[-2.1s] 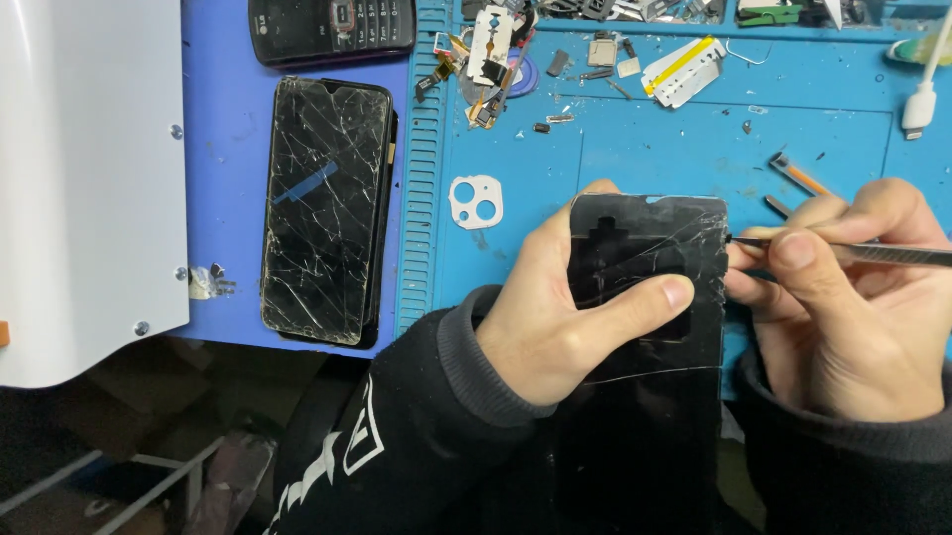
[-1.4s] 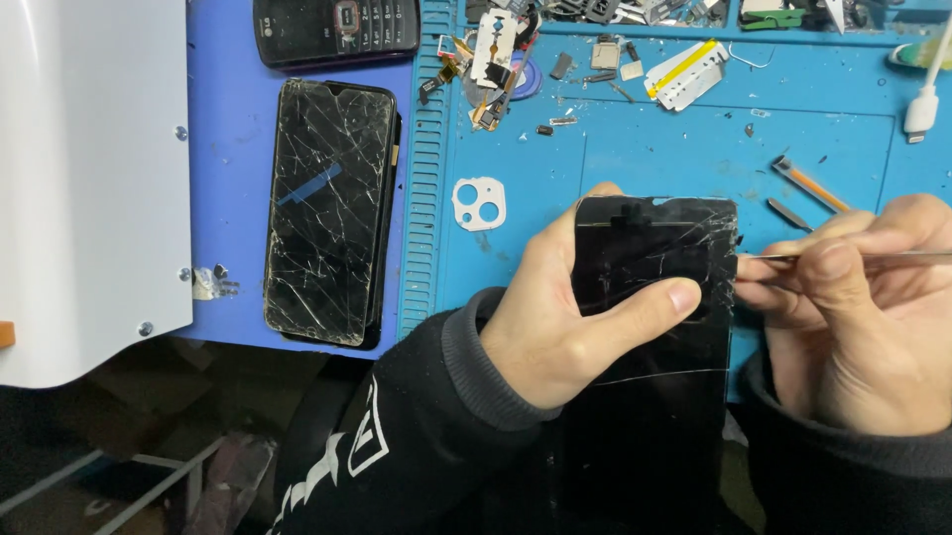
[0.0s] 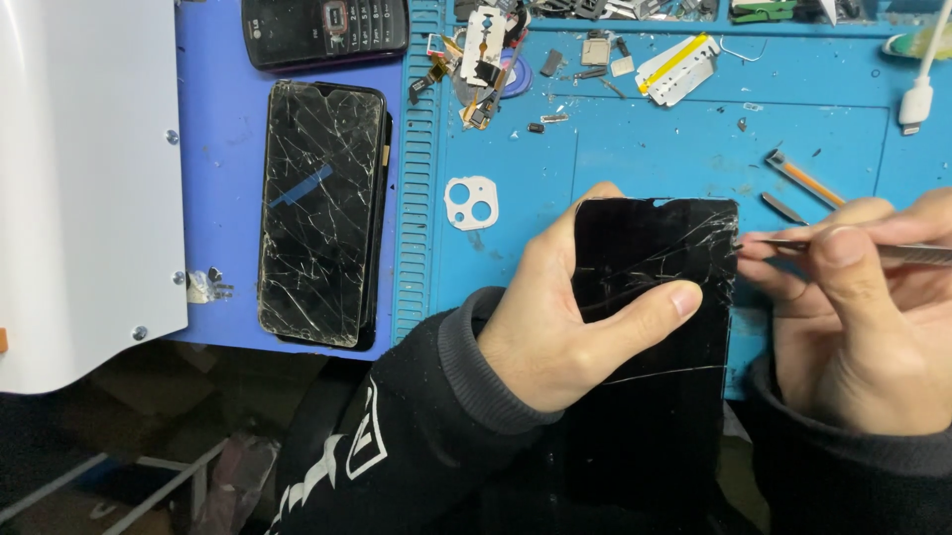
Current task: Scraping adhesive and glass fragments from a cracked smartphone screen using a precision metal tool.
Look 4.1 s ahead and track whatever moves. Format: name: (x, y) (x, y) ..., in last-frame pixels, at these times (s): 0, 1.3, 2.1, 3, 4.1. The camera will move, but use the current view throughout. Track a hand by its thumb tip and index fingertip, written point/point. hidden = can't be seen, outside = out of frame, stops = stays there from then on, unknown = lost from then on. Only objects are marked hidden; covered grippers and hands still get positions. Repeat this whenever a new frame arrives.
metal scalpel with ridged handle: (878, 253) (857, 339) (863, 345) (886, 336) (912, 290)
right hand: (833, 237)/(865, 245) (785, 259)/(774, 280) (794, 275)/(827, 289) (798, 267)/(824, 282) (839, 253)/(836, 274)

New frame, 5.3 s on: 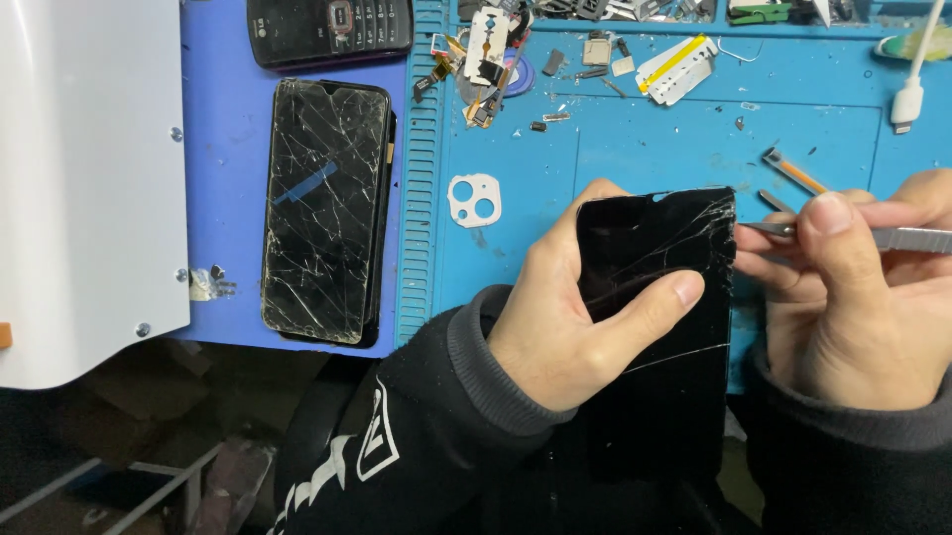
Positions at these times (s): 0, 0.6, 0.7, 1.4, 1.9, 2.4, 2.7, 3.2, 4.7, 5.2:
metal scalpel with ridged handle: (878, 238) (882, 241) (885, 243) (869, 251) stops
left hand: (691, 289)/(664, 259) (703, 294)/(698, 251) (707, 296)/(703, 261) (698, 297)/(681, 273) (701, 296)/(685, 260) (699, 299)/(682, 260) (700, 301)/(684, 262) (698, 298)/(674, 261) (700, 288)/(683, 252) (694, 290)/(686, 263)
right hand: (827, 210)/(858, 236) (830, 206)/(865, 238) (837, 208)/(863, 242) (824, 213)/(838, 247) (822, 212)/(830, 255) (824, 214)/(829, 255) (821, 217)/(828, 262) (827, 213)/(838, 256) (824, 207)/(847, 246) (818, 213)/(841, 251)

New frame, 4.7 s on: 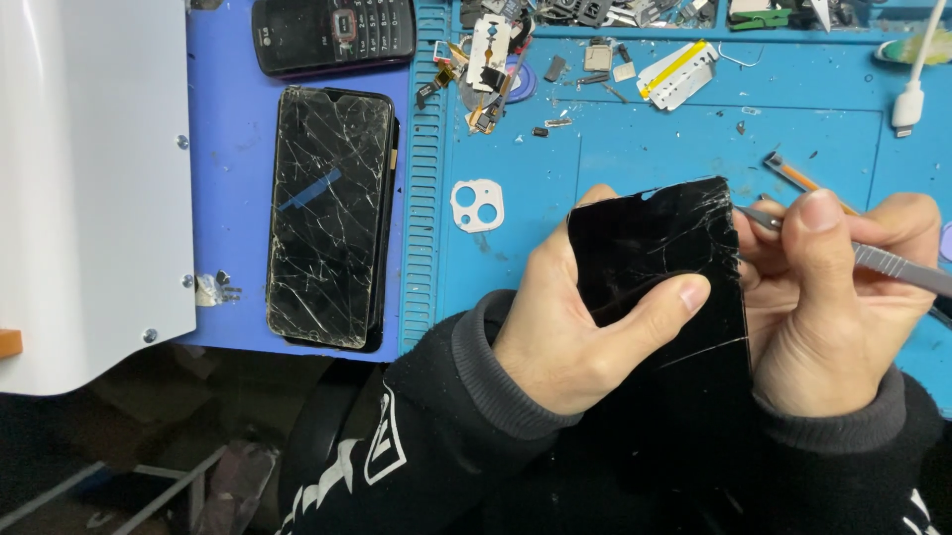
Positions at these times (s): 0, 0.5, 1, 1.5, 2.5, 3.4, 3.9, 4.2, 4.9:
cracked black phone display panel: (666, 334) (662, 343) (660, 344) (656, 352) (658, 357) (660, 351) stops
left hand: (696, 290)/(679, 254) (690, 292)/(681, 265) (690, 296)/(684, 273) (691, 309)/(670, 279) (698, 314)/(672, 284) (698, 309)/(676, 276) (700, 305)/(674, 275) (697, 304)/(674, 274) (692, 301)/(681, 267)
right hand: (818, 209)/(841, 248) (812, 215)/(835, 252) (809, 215)/(830, 260) (805, 216)/(825, 255) (823, 215)/(831, 262) (827, 221)/(850, 249) (828, 221)/(841, 256) (833, 225)/(848, 256) (844, 234)/(849, 246)

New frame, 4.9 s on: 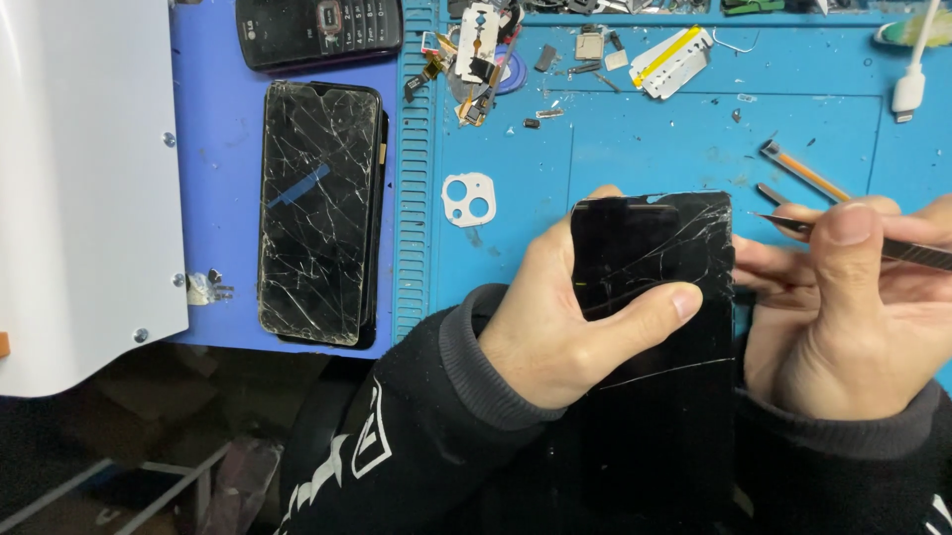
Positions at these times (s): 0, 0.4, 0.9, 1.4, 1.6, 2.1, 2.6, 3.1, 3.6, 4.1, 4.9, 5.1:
metal scalpel with ridged handle: (888, 248) (857, 308) (891, 275) (869, 241) (888, 248) (890, 219) (883, 231) (866, 228) (867, 235) (871, 228) (870, 235) (871, 236)
left hand: (688, 303)/(678, 267) (692, 305)/(690, 257) (692, 303)/(679, 274) (692, 304)/(683, 266) (691, 304)/(678, 271) (685, 299)/(666, 249) (689, 306)/(680, 234) (687, 305)/(676, 237) (692, 308)/(672, 258) (700, 321)/(655, 297) (698, 315)/(663, 287) (699, 314)/(666, 290)
right hand: (848, 232)/(854, 243) (749, 245)/(798, 258) (833, 242)/(862, 246) (771, 235)/(818, 237) (819, 227)/(854, 237) (860, 233)/(875, 232) (872, 220)/(883, 223) (854, 209)/(862, 216) (846, 221)/(869, 214) (840, 214)/(867, 218) (843, 223)/(865, 223) (840, 223)/(862, 219)

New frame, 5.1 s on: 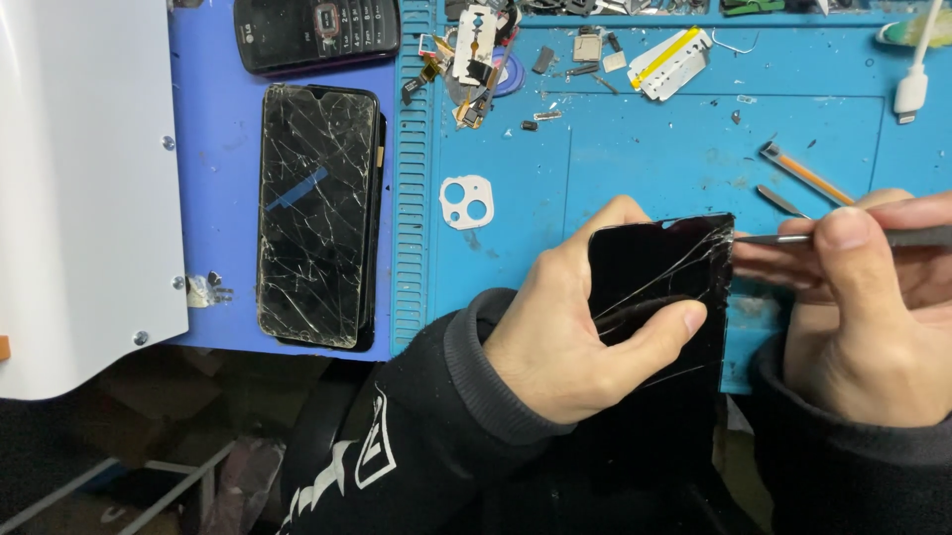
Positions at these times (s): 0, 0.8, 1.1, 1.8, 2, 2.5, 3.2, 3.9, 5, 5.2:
metal scalpel with ridged handle: (875, 239) (885, 237) (888, 228) (833, 384) (764, 394) (903, 280) (889, 229) (873, 234) (873, 250) (876, 242)
right hand: (843, 226)/(866, 221) (848, 236)/(863, 236) (857, 224)/(865, 235) (746, 316)/(735, 271) (788, 364)/(736, 303) (877, 262)/(833, 274) (868, 241)/(873, 232) (837, 219)/(859, 210) (834, 234)/(863, 231) (837, 213)/(863, 212)

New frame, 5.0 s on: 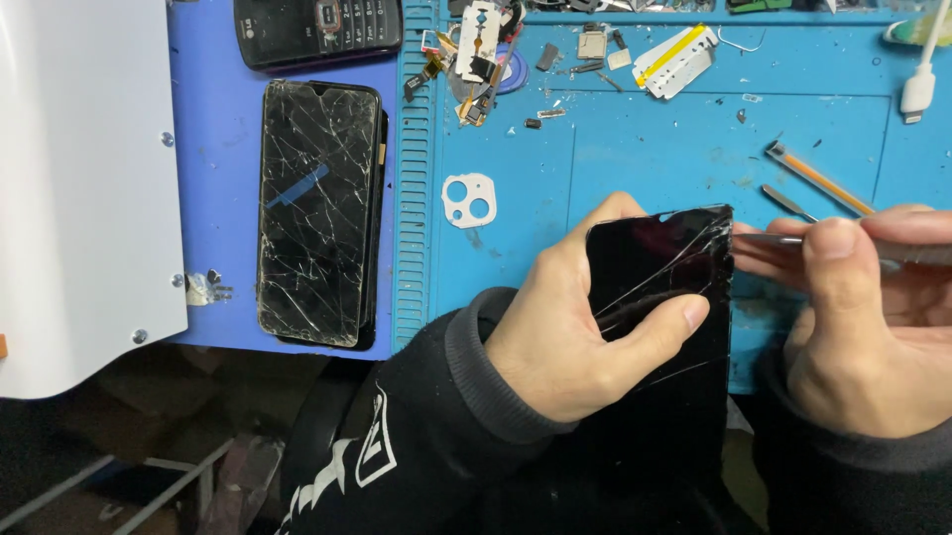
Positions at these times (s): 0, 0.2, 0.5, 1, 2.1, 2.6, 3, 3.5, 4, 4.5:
cracked black phone display panel: (659, 354) (660, 359) (659, 367) (660, 375) (658, 376) (654, 373) (656, 372) (660, 372) (659, 368) (654, 378)
metal scalpel with ridged handle: (878, 250) (880, 242) (881, 230) (886, 233) (888, 231) (901, 239) (888, 242) (890, 246) (888, 256) (886, 239)
left hand: (700, 310)/(666, 286) (703, 320)/(665, 294) (705, 323)/(663, 299) (702, 329)/(673, 302) (696, 323)/(685, 296) (696, 321)/(673, 295) (702, 323)/(676, 293) (703, 324)/(679, 295) (707, 326)/(672, 296) (698, 329)/(682, 301)
right hand: (838, 234)/(867, 231) (841, 213)/(867, 211) (834, 218)/(860, 225) (835, 225)/(866, 225) (826, 233)/(863, 238) (862, 227)/(867, 233) (834, 227)/(867, 235) (839, 230)/(869, 234) (836, 239)/(876, 232) (829, 231)/(859, 237)

